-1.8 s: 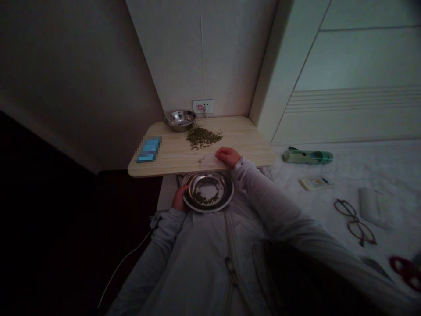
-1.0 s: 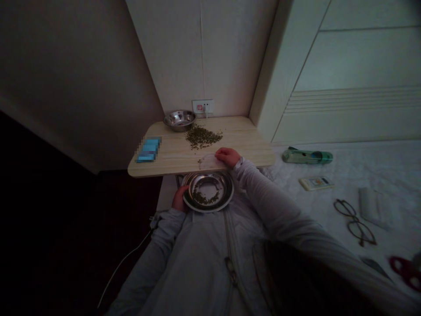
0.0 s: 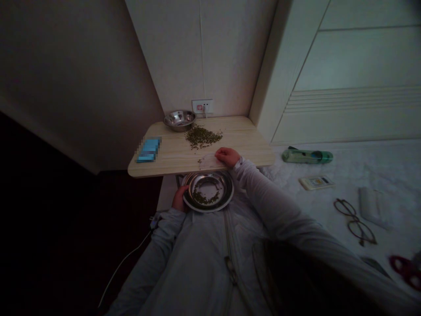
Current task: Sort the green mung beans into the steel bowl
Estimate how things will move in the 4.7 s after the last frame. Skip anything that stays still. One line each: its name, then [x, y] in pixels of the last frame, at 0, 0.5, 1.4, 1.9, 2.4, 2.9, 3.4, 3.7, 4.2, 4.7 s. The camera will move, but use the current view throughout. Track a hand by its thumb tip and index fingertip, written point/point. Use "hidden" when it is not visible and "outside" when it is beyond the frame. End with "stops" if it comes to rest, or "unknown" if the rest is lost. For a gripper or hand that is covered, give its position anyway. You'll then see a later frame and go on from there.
right hand: [215, 156]/[215, 158] [215, 156]/[215, 158] [215, 156]/[215, 158] [215, 157]/[216, 158] [215, 156]/[216, 158] [220, 150]/[218, 149] [217, 154]/[213, 150] [216, 155]/[212, 151] [216, 156]/[212, 152] [221, 154]/[216, 152]

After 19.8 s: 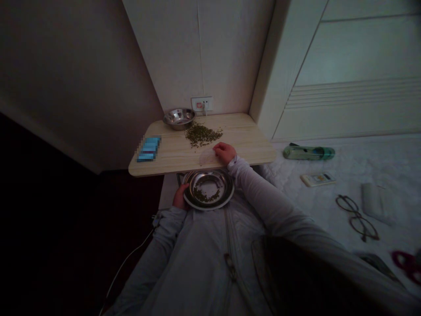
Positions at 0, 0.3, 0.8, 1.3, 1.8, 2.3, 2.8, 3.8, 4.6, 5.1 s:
clear plastic scraper: [207, 156] [207, 157] [207, 157] [207, 157] [207, 153] [199, 160] [204, 156] [231, 135] [229, 143] [222, 137]
right hand: [215, 150]/[212, 150] [215, 151]/[212, 151] [215, 151]/[212, 152] [214, 151]/[212, 152] [215, 149]/[213, 149] [206, 162]/[208, 161] [210, 159]/[212, 157] [238, 132]/[238, 132] [238, 145]/[238, 145] unknown

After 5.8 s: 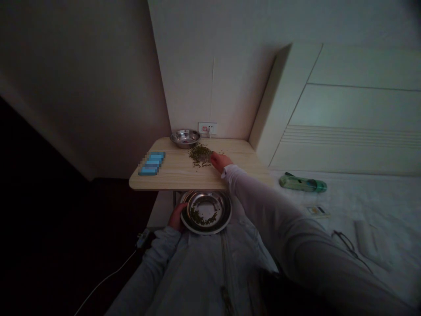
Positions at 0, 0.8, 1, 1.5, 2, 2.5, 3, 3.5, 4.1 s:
clear plastic scraper: [206, 156] [196, 164] [196, 164] [196, 167] [202, 172] [209, 167] [232, 167] [228, 170] [225, 173]
right hand: [212, 160]/[211, 159] [203, 166]/[200, 164] [204, 167]/[201, 165] [207, 171]/[203, 169] [213, 175]/[208, 173] [217, 168]/[213, 165] [239, 167]/[236, 164] [237, 170]/[234, 170] [235, 174]/[232, 173]

